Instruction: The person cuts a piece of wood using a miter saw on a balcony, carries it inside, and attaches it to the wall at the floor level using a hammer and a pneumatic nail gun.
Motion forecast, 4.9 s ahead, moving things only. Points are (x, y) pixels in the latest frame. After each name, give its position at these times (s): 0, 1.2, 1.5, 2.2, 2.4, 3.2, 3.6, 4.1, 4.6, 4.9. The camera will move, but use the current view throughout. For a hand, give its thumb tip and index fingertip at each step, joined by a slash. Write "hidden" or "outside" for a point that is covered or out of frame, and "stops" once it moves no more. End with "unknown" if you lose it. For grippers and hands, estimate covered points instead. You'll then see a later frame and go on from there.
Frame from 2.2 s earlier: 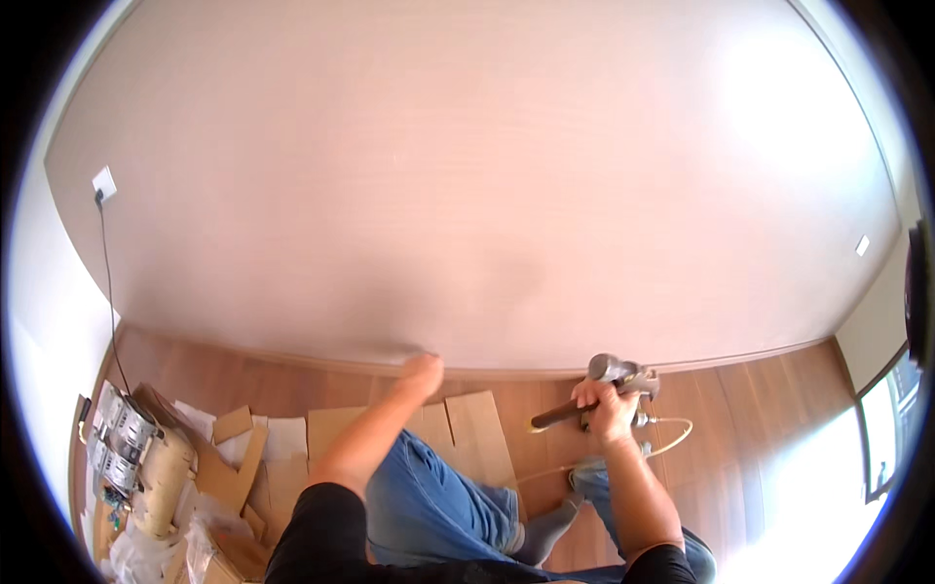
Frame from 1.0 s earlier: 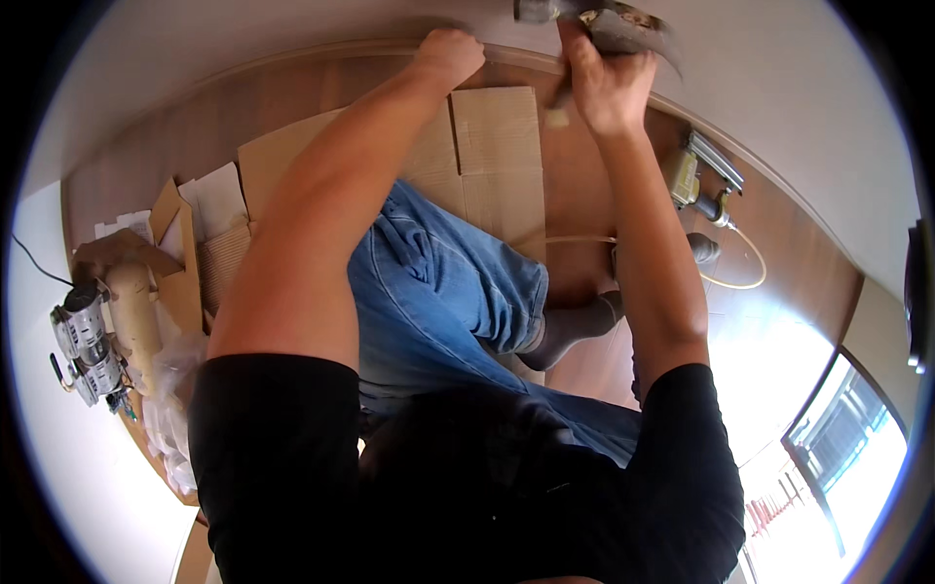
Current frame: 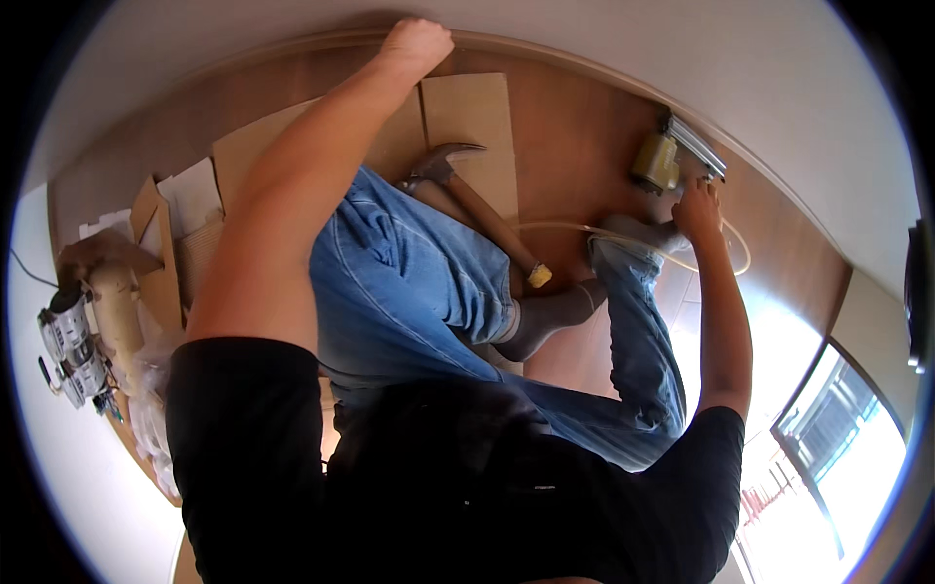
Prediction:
claw hammer with wooden handle: (470, 201) (470, 201) (470, 201) (470, 201) (470, 201) (360, 118) (196, 111) (196, 108) (202, 117) (206, 115)
yellow pneumatic nail gun: (675, 161) (494, 105) (491, 104) (558, 118) (559, 121) (453, 129) stops
left hand: (423, 51)/(422, 54) (445, 55)/(440, 57) (463, 51)/(465, 51) (468, 51)/(474, 43) (455, 47)/(460, 47) (196, 80)/(190, 88) (187, 85)/(181, 94) (186, 85)/(181, 96) (176, 84)/(179, 93) (172, 85)/(175, 96)
right hand: (681, 204)/(691, 172) (503, 152)/(503, 97) (522, 147)/(522, 94) (548, 155)/(555, 106) (550, 165)/(554, 123) (358, 132)/(380, 116) (209, 120)/(204, 97) (205, 114)/(203, 92) (212, 125)/(207, 103) (214, 121)/(211, 99)

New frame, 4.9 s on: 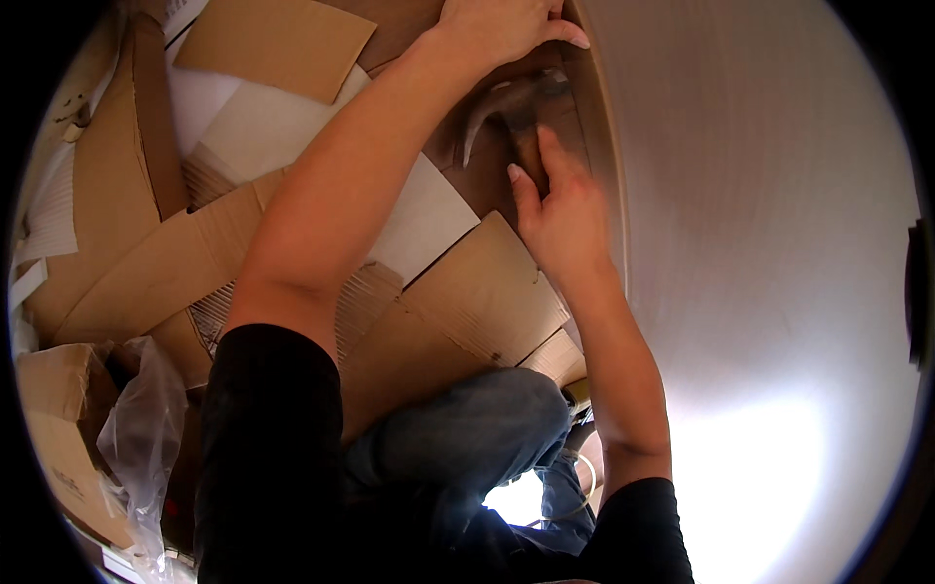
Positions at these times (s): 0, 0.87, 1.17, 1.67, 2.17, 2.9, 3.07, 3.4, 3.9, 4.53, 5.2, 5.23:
claw hammer with wooden handle: (524, 134) (533, 131) (539, 129) (537, 129) (538, 132) (551, 111) (532, 114) (536, 127) (530, 115) (525, 82) stops
right hand: (525, 168)/(547, 130) (528, 164)/(555, 127) (533, 162)/(560, 127) (528, 162)/(555, 128) (530, 167)/(557, 131) (535, 150)/(565, 111) (529, 153)/(555, 115) (526, 160)/(553, 123) (521, 150)/(548, 111) (516, 126)/(540, 83) (519, 129)/(546, 92) (519, 129)/(545, 93)

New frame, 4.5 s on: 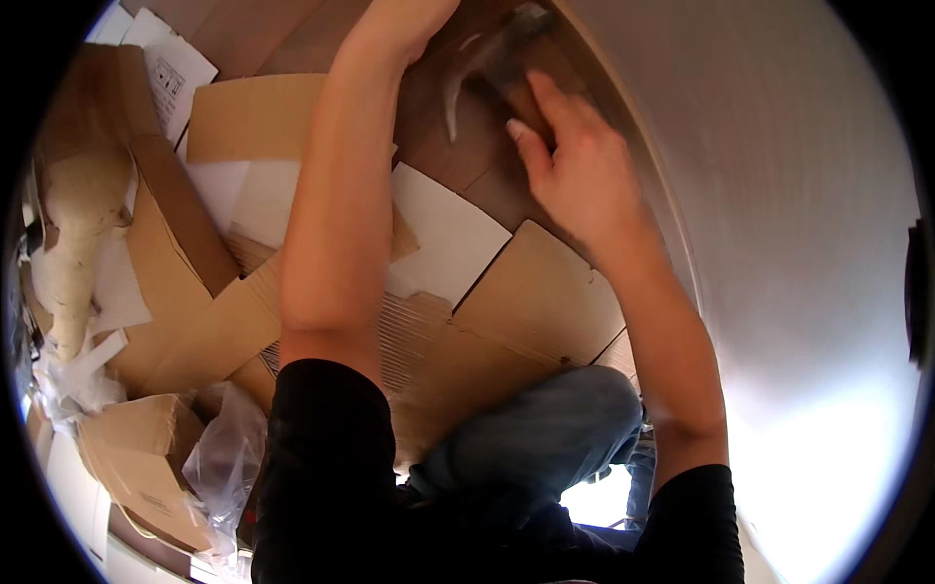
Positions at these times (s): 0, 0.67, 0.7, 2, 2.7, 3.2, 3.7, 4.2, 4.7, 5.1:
claw hammer with wooden handle: (510, 85) (514, 88) (513, 88) (540, 115) (510, 135) (557, 172) (525, 336) (544, 251) (512, 314) (512, 314)
left hand: outside outside outside outside (460, 1)/outside (465, 18)/outside (555, 46)/outside (557, 38)/outside (549, 29)/outside (566, 39)/outside
right hand: (518, 132)/(530, 78) (525, 132)/(543, 85) (525, 133)/(542, 86) (546, 158)/(561, 109) (522, 183)/(528, 128) (557, 214)/(578, 161) (540, 354)/(523, 320) (552, 286)/(558, 241) (607, 253)/(645, 216) (628, 245)/(676, 218)

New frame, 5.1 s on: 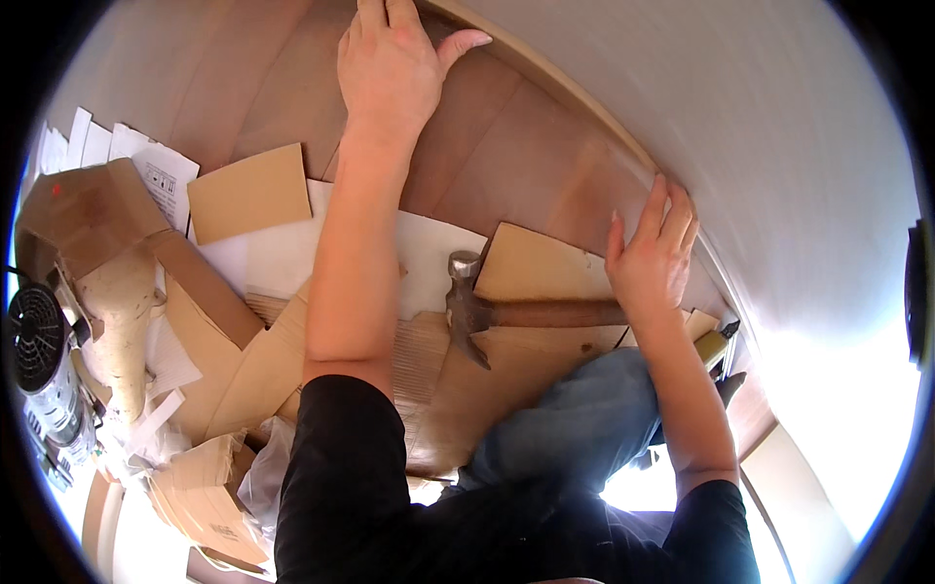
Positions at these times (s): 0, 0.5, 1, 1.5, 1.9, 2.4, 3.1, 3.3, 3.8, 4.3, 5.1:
yellow pneumatic nail gun: (713, 347) (713, 347) (713, 347) (713, 347) (713, 347) (713, 347) (713, 347) (713, 347) (710, 363) (644, 375) (474, 165)
left hand: (481, 36)/outside (483, 38)/outside (481, 37)/outside (473, 26)/outside (466, 24)/outside (466, 22)/outside (440, 6)/outside (448, 8)/outside (435, 6)/outside (377, 32)/outside (368, 49)/outside
right hand: (621, 218)/(662, 176) (631, 214)/(669, 180) (636, 208)/(667, 176) (569, 195)/(606, 129) (526, 121)/(557, 67) (541, 110)/(563, 70) (725, 317)/(739, 293) (693, 387)/(714, 372) (695, 384)/(715, 364) (654, 409)/(683, 360) (534, 317)/(525, 280)

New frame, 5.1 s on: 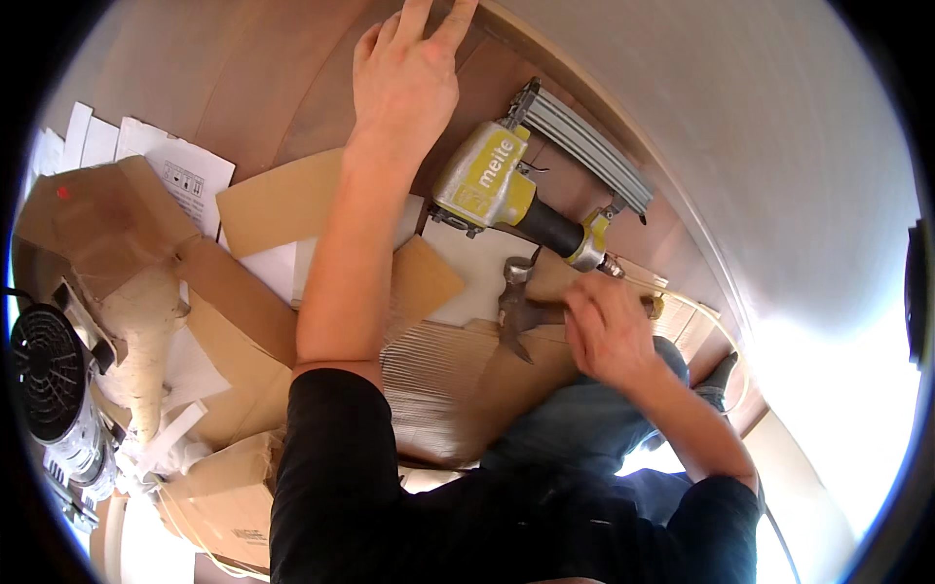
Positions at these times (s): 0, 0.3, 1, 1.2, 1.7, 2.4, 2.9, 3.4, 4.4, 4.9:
claw hammer with wooden handle: (555, 311) (552, 315) (686, 11) (633, 12) (562, 362) (523, 338) stops
yellow pneumatic nail gun: (533, 178) (533, 178) (533, 178) (533, 178) (533, 178) (527, 170) (502, 147) (502, 143) (495, 137) (493, 137)
left hand: (428, 55)/outside (439, 57)/outside (463, 51)/outside (459, 52)/outside (456, 58)/outside (456, 62)/outside (422, 51)/outside (422, 57)/outside (410, 51)/outside (406, 48)/outside

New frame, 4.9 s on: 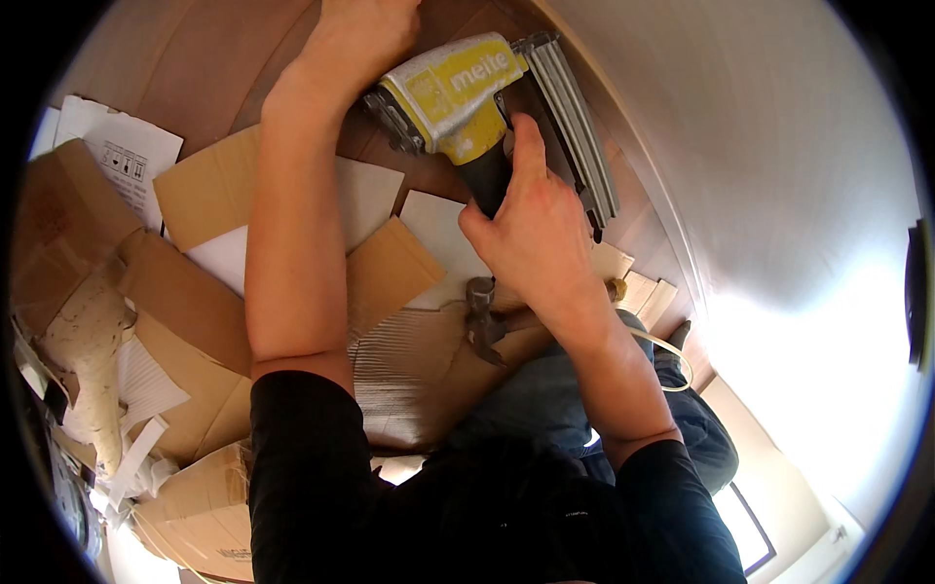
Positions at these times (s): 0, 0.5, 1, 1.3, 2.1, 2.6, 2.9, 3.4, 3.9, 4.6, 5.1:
yellow pneumatic nail gun: (489, 111) (480, 108) (483, 105) (495, 221) (492, 248) (492, 248) (492, 248) (492, 248) (497, 240) (586, 233) (583, 207)
left hand: (398, 5)/outside (387, 4)/outside (398, 1)/outside (426, 6)/outside (451, 15)/outside (452, 9)/outside (450, 11)/outside (506, 9)/outside (502, 31)/(480, 1) (509, 33)/(490, 4) (535, 56)/(514, 27)
right hand: (482, 208)/(526, 124) (474, 205)/(518, 121) (471, 201)/(523, 110) (498, 295)/(534, 210) (535, 57)/(553, 92) (541, 54)/(556, 88) (536, 51)/(555, 80) (555, 147)/(566, 136) (458, 295)/(495, 213) (565, 260)/(600, 215) (550, 241)/(598, 197)

